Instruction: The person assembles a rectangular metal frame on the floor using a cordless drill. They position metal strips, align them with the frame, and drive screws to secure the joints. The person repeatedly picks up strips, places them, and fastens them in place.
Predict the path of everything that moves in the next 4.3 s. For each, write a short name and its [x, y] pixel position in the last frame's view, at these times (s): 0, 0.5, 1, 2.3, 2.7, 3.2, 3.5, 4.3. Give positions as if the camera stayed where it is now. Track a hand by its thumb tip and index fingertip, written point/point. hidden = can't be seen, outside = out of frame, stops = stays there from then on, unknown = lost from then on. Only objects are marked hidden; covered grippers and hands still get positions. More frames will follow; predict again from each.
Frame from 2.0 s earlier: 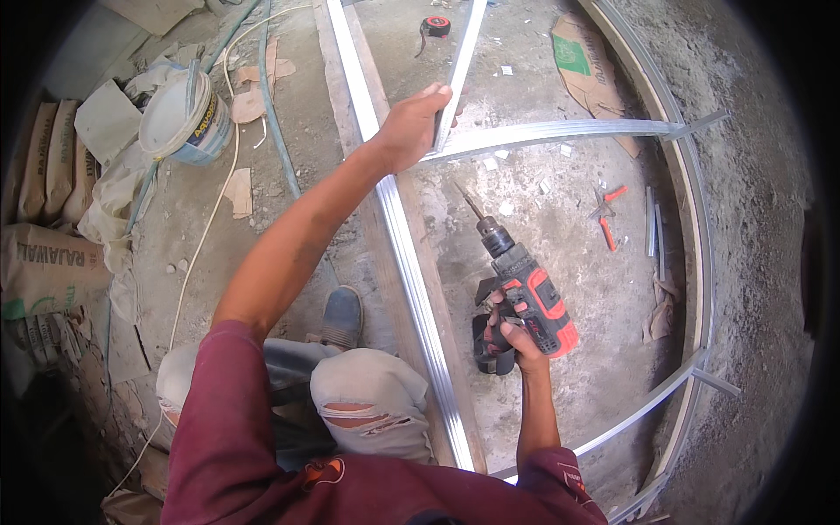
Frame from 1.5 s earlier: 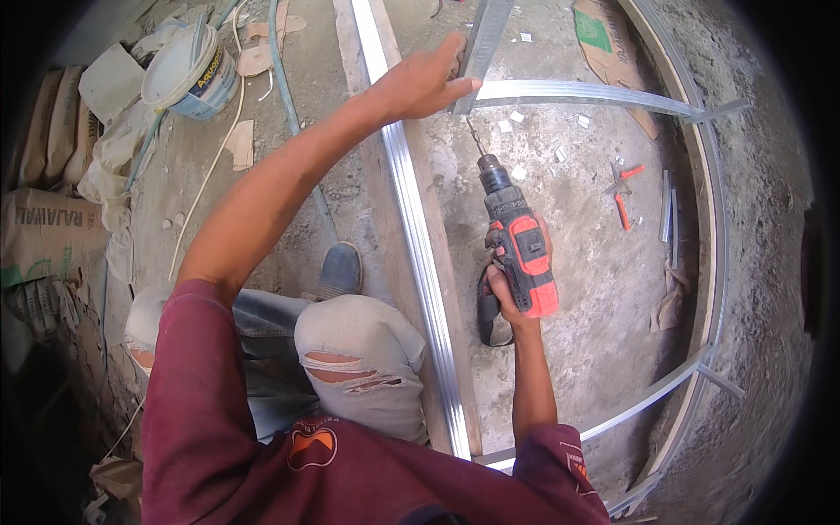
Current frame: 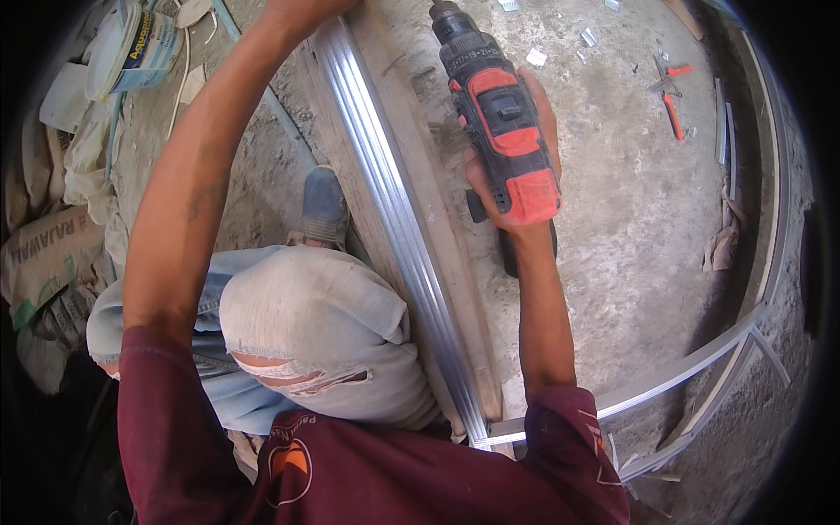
red and black cordless drill: [501, 121] [492, 123] [493, 124] [479, 122] [475, 113] [477, 109] [480, 108] [470, 98]
right hand: [457, 155]/[523, 74] [460, 140]/[519, 70] [455, 147]/[518, 69] [460, 142]/[503, 69] [454, 142]/[505, 61] [451, 138]/[503, 59] [451, 136]/[502, 59] [453, 120]/[493, 46]

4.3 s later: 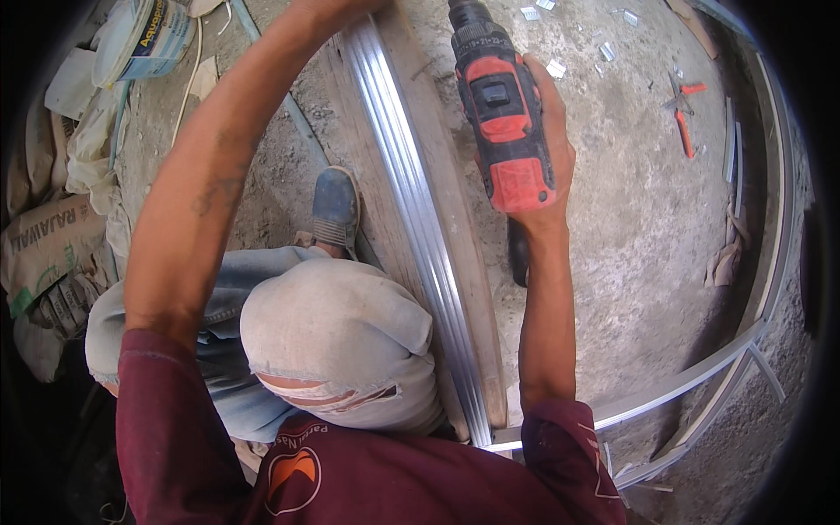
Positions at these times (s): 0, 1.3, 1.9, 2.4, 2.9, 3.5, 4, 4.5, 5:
red and black cordless drill: [503, 112] [527, 184] [516, 185] [516, 185] [516, 185] [550, 192] [662, 228] [602, 218] [562, 197]
small screw: hidden hidden hidden [579, 60] [463, 64] [515, 17] outside [504, 25] [492, 8]
left hand: outside outside outside [513, 56]/[501, 38] [447, 42]/[449, 44] outside outside outside/[496, 9] outside/[447, 1]
right hand: [480, 130]/[528, 61] [532, 198]/[533, 156] [638, 86]/[642, 92] [588, 58]/[589, 56] [528, 173]/[541, 148] [536, 227]/[585, 169] [592, 284]/[606, 210] [543, 264]/[548, 201] [525, 220]/[594, 154]

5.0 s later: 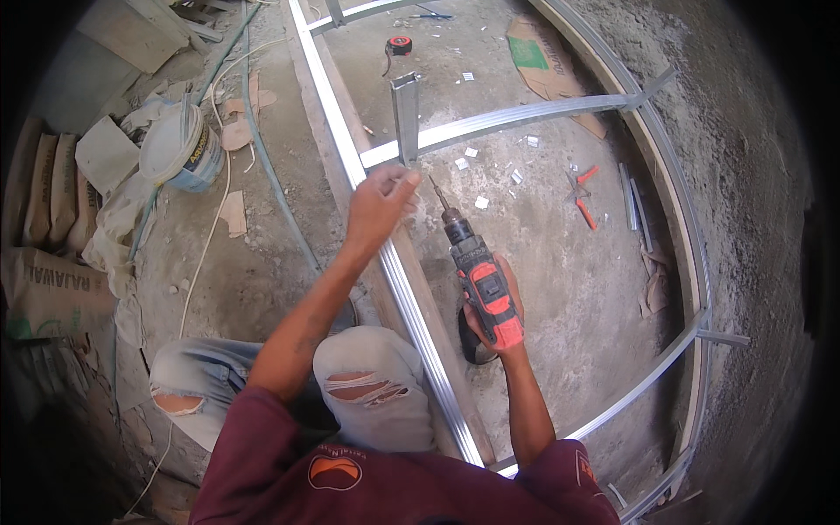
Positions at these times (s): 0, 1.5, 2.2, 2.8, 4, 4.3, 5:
red and black cordless drill: [484, 283] [440, 252] [438, 249] [437, 246] [431, 237] [425, 237] [466, 234]
small screw: [432, 181] [412, 165] [411, 165] [410, 165] hidden hidden hidden
left hand: [417, 176]/[408, 179] [393, 142]/[383, 135] [389, 143]/[383, 134] [391, 142]/[384, 132] [396, 142]/[386, 133] [387, 144]/[375, 135] [401, 133]/[409, 114]
right hand: [466, 304]/[496, 253] [430, 271]/[459, 219] [430, 270]/[457, 215] [430, 266]/[455, 210] [427, 260]/[451, 203] [431, 259]/[444, 204] [460, 259]/[491, 207]

